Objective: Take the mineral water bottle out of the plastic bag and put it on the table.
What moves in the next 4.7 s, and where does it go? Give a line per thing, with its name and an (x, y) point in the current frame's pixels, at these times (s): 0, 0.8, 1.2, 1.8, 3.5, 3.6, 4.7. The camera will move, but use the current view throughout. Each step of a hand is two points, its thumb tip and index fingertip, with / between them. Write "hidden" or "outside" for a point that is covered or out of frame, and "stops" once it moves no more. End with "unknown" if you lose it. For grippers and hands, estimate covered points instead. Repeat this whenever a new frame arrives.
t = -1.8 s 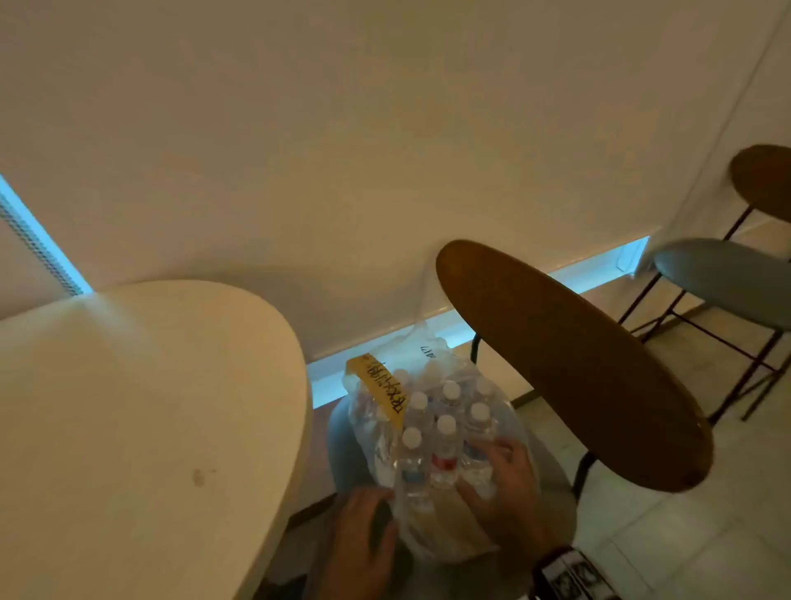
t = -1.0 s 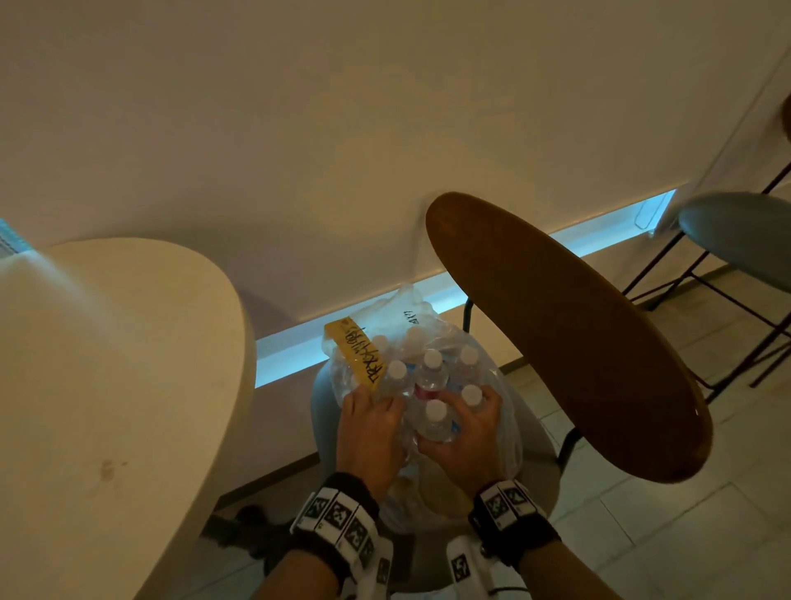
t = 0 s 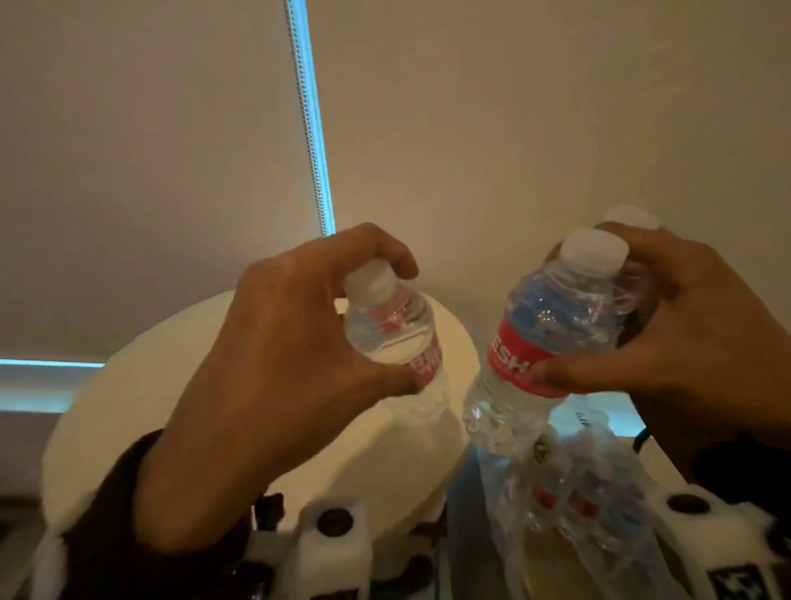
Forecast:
small clear water bottle: (398, 340) (68, 363) (65, 353) (49, 323) stops
small clear water bottle: (541, 344) (115, 400) (108, 387) (99, 370) stops
small clear water bottle: (628, 272) (165, 339) (166, 337) (167, 324) stops
small clear water bottle: hidden hidden hidden hidden (652, 536) (657, 540) (492, 333)
left hand: (446, 394)/(424, 285) (88, 367)/(82, 282) (94, 353)/(59, 251) (117, 510)/(104, 471) (635, 533)/(637, 487) (634, 539)/(640, 499) (435, 424)/(378, 305)
right hand: (525, 382)/(537, 276) (98, 399)/(93, 330) (81, 394)/(94, 315) (231, 391)/(246, 306) (635, 543)/(655, 520) (634, 545)/(657, 527) (476, 318)/(489, 253)

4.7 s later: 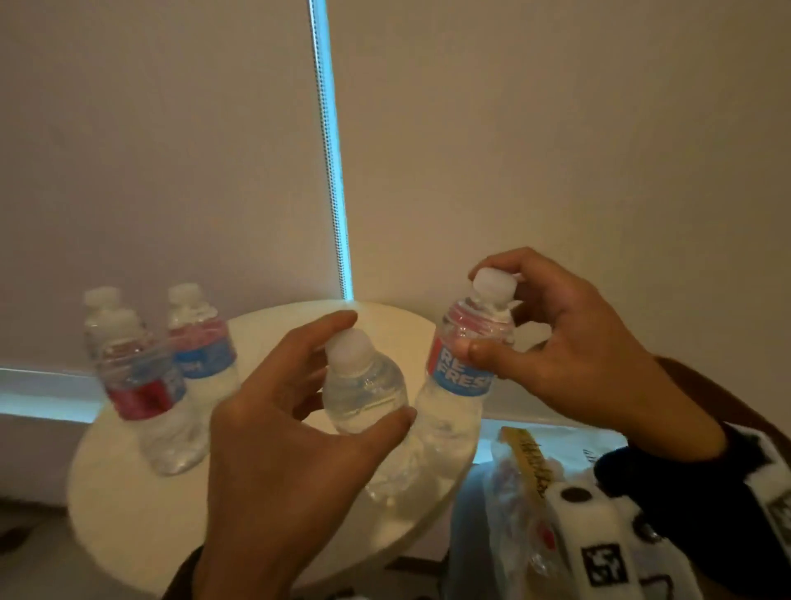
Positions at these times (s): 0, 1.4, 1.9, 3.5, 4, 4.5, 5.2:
small clear water bottle: (368, 402) (171, 398) stops
small clear water bottle: (465, 361) (254, 336) stops
small clear water bottle: (551, 526) (551, 526) (551, 526) hidden (601, 545) (575, 442) (302, 381)
small clear water bottle: hidden hidden hidden (610, 557) (690, 565) (678, 391) (355, 349)
left hand: (419, 444)/(371, 332) (229, 427)/(171, 331) outside/(585, 573) unknown
right hand: (460, 348)/(474, 289) (366, 355)/(378, 317) (608, 553)/(613, 537) (585, 564)/(601, 537) (654, 573)/(682, 542) (669, 402)/(680, 357) (340, 332)/(350, 299)

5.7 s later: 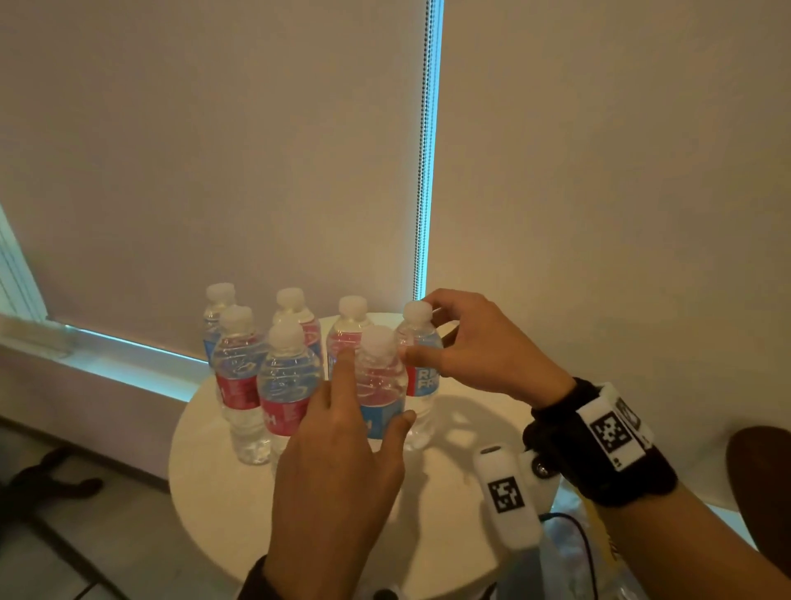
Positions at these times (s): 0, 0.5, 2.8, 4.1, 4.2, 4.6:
small clear water bottle: (378, 390) (369, 375) stops
small clear water bottle: (418, 371) (413, 328) stops
small clear water bottle: hidden hidden outside (459, 386) (456, 378) (448, 373)
small clear water bottle: hidden hidden outside (501, 371) (490, 368) (471, 357)
left hand: (424, 412)/(356, 340) (458, 429)/(367, 349) outside (499, 385)/(475, 336) (498, 378)/(464, 325) (496, 380)/(440, 312)
right hand: (398, 351)/(407, 315) (464, 361)/(474, 322) outside (491, 340)/(500, 318) (475, 338)/(484, 316) (456, 324)/(463, 306)

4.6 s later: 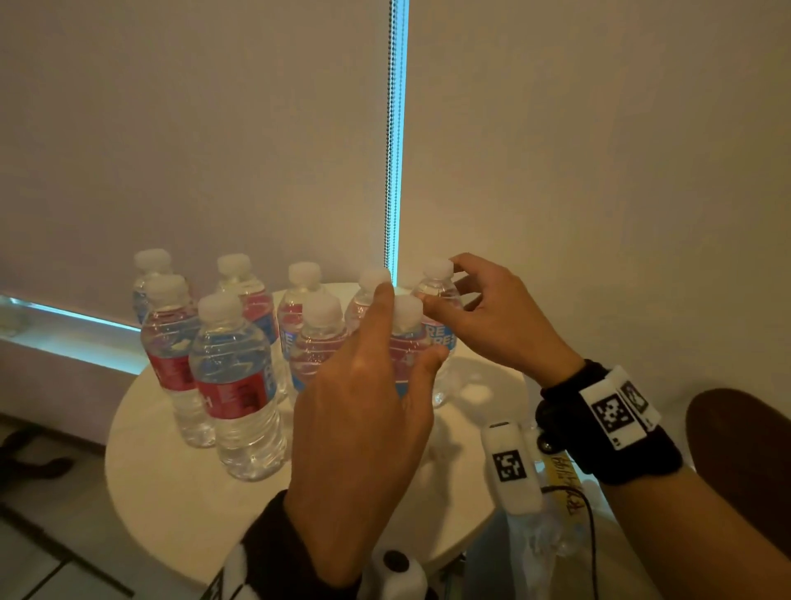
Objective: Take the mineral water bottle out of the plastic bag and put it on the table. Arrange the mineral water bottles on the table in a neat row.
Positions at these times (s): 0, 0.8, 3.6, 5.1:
small clear water bottle: (436, 328) (443, 306) stops
left hand: (456, 353)/(397, 279) (651, 587)/(659, 575) unknown
right hand: (419, 292)/(429, 273) (642, 535)/(650, 534) unknown

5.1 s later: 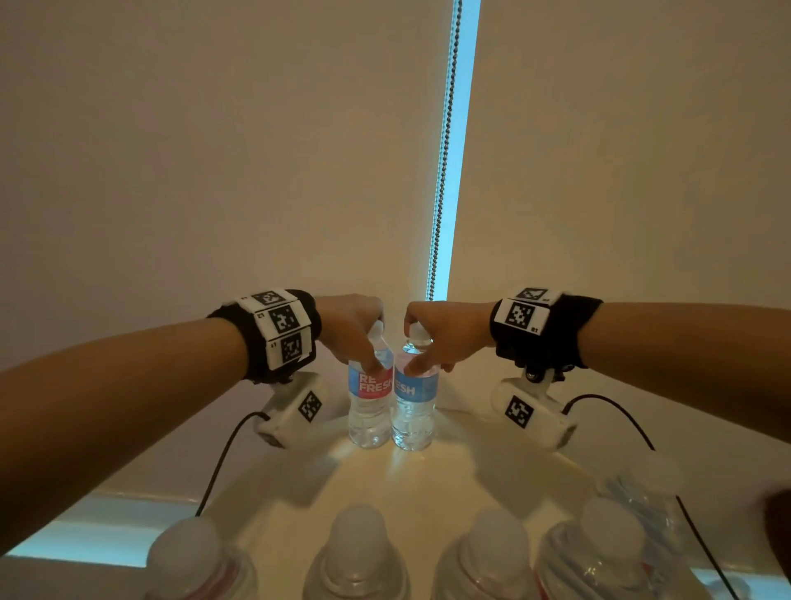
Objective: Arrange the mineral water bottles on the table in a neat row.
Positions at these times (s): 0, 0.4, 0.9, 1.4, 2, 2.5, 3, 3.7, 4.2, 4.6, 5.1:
small clear water bottle: (198, 569) (198, 569) (198, 569) (198, 569) outside (347, 412) (464, 388) (480, 397) (507, 439) stops
small clear water bottle: (356, 559) (356, 559) (356, 559) (356, 559) (356, 559) (356, 559) (356, 559) (356, 559) (356, 559) (356, 559) (355, 592)
small clear water bottle: (645, 507) (645, 507) (645, 507) (645, 507) (651, 522) (588, 415) (522, 391) (511, 396) (516, 399) (546, 437) (546, 437)
left hand: (383, 372)/(378, 335) (384, 370)/(383, 332) (348, 344)/(352, 296) (169, 437)/(214, 371) outside/(227, 532) (365, 356)/(363, 339) (489, 336)/(466, 321) (491, 348)/(465, 332) (483, 335)/(457, 302) (397, 363)/(385, 332) (352, 571)/(396, 503)
right hand: (404, 369)/(406, 334) (405, 367)/(406, 331) (460, 323)/(456, 308) (717, 460)/(623, 386) (654, 590)/(606, 467) (591, 407)/(576, 340) (516, 373)/(516, 327) (500, 382)/(500, 340) (508, 386)/(509, 328) (595, 384)/(571, 322) (630, 580)/(559, 516)

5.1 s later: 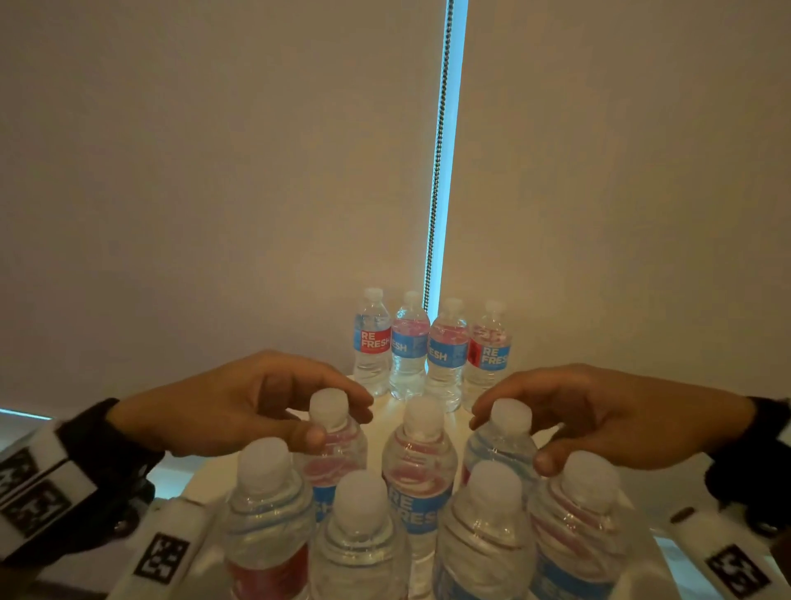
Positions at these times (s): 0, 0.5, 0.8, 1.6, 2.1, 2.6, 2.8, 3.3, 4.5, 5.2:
small clear water bottle: (267, 526) (267, 526) (267, 526) (267, 526) (267, 526) (267, 526) (271, 525) (354, 422) (449, 379) (453, 376)
small clear water bottle: (331, 452) (334, 395) (351, 352) (365, 366) stops
small clear water bottle: (419, 476) (419, 476) (419, 476) (419, 476) (419, 476) (419, 476) (420, 476) (463, 403) (498, 379) (500, 379)
small clear water bottle: (502, 445) (469, 398) (414, 350) (403, 364) stops
left hand: (327, 431)/(364, 397) (342, 331)/(353, 328) (364, 298)/(363, 294) (383, 317)/(376, 309) (354, 305)/(344, 286) (246, 477)/(300, 403) (262, 507)/(314, 441) (363, 365)/(386, 346) (467, 328)/(465, 316) (458, 327)/(462, 300)
right hand: (527, 455)/(481, 412) (483, 358)/(461, 344) (411, 310)/(417, 305) (398, 322)/(409, 320) (413, 315)/(418, 294) (456, 428)/(387, 387) (437, 435)/(382, 403) (478, 349)/(446, 335) (506, 335)/(488, 322) (519, 333)/(507, 299)

